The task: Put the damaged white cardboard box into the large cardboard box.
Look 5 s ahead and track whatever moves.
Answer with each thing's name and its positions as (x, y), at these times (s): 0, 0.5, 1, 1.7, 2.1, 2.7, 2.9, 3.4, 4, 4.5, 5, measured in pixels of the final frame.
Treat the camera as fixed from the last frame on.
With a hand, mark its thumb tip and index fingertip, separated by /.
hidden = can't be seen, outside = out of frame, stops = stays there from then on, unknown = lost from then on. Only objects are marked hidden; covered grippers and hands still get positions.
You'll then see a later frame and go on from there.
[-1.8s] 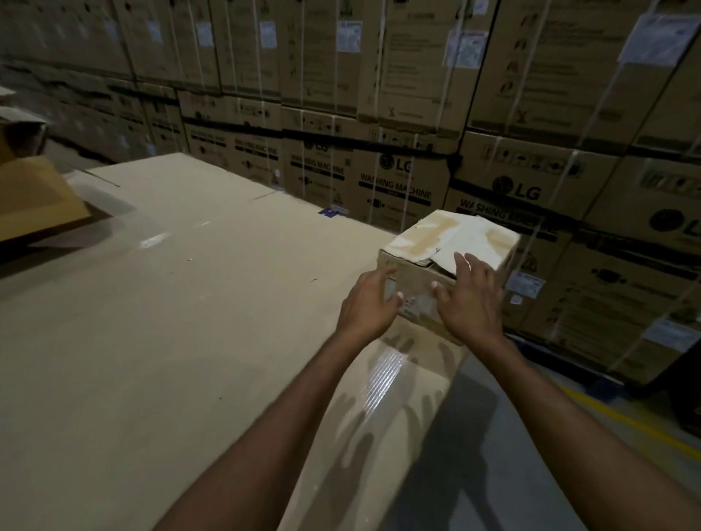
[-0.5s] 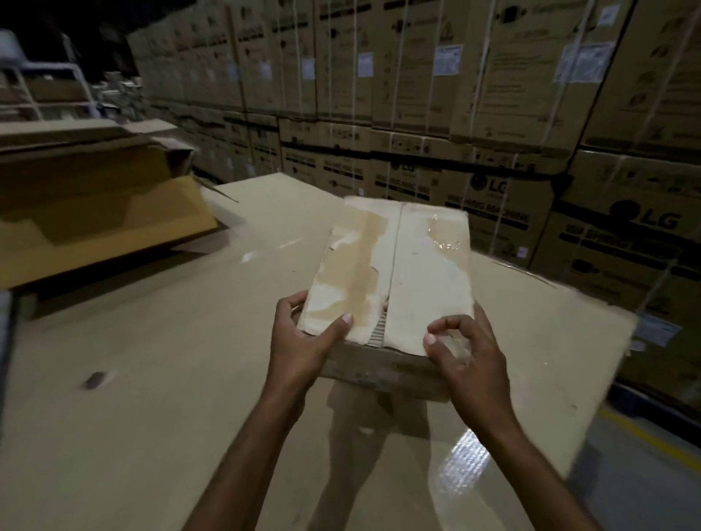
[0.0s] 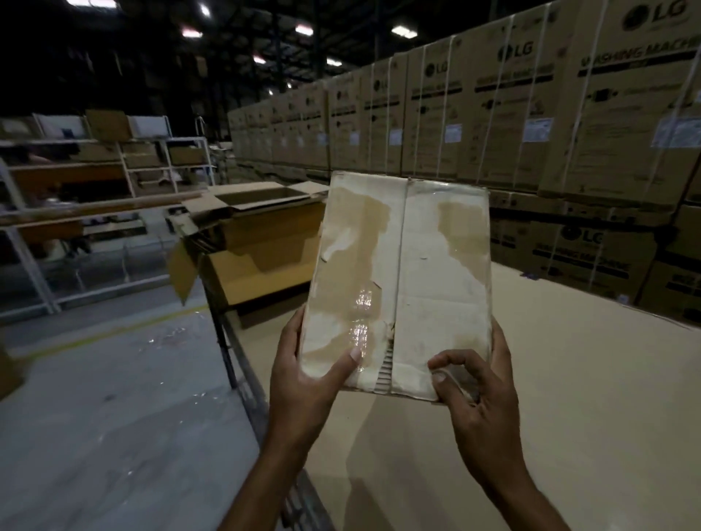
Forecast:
damaged white cardboard box: (399, 287) (242, 239) (223, 149) (180, 125) (190, 130) (214, 133) (210, 138) (201, 142) (199, 139) (204, 146) (204, 162)
left hand: (358, 351)/(315, 304) (212, 262)/(194, 230) (208, 178)/(191, 153) (173, 137)/(166, 122) (184, 140)/(180, 127) (208, 141)/(204, 131) (206, 145)/(203, 135) (198, 148)/(197, 137) (196, 148)/(193, 137) (201, 154)/(200, 144) (200, 153)/(204, 148)
right hand: (438, 375)/(433, 369) (305, 278)/(307, 269) (268, 184)/(270, 180) (206, 145)/(210, 142) (212, 147)/(215, 144) (231, 145)/(235, 143) (225, 149)/(229, 147) (216, 155)/(221, 153) (215, 151)/(218, 149) (218, 160)/(219, 158) (215, 153)/(220, 155)

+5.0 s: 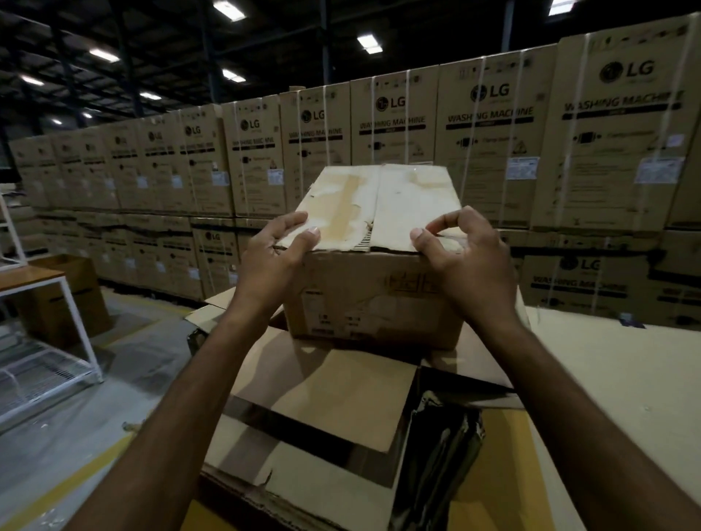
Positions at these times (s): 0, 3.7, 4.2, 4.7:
damaged white cardboard box: (375, 254) (366, 368) (349, 356) (365, 370)
left hand: (315, 226)/(310, 208) (339, 371)/(361, 376) (315, 324)/(316, 326) (323, 364)/(340, 366)
right hand: (417, 227)/(430, 229) (404, 351)/(388, 354) (371, 355)/(341, 331) (403, 377)/(381, 374)

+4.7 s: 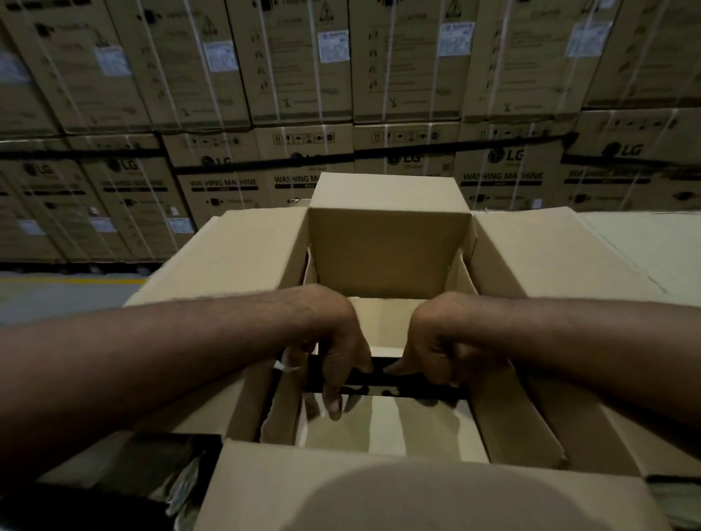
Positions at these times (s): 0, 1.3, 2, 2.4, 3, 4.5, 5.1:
damaged white cardboard box: (386, 383) hidden hidden (384, 379) (381, 369) (384, 285) (384, 285)

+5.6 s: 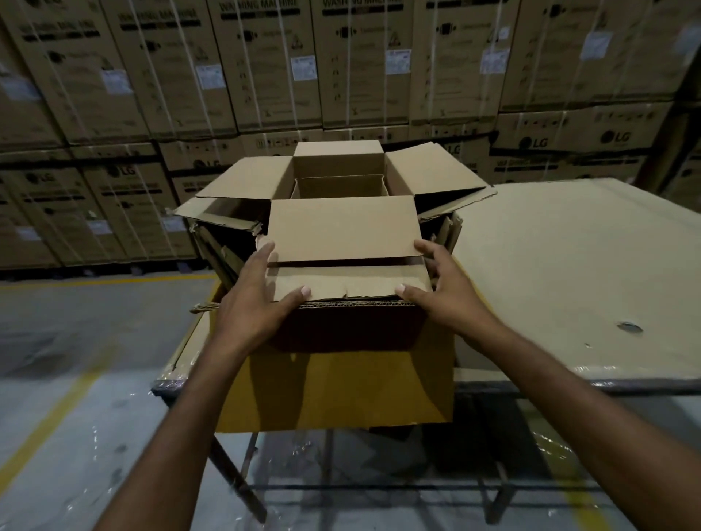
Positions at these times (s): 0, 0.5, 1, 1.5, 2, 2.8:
left hand: (309, 289)/(268, 237) (265, 218)/(259, 198) (256, 298)/(236, 269) (257, 305)/(243, 297) (355, 293)/(352, 279) (428, 256)/(419, 249)
right hand: (397, 288)/(419, 239) (395, 221)/(402, 194) (390, 310)/(395, 283) (412, 322)/(396, 300) (460, 306)/(453, 281) (505, 278)/(500, 274)

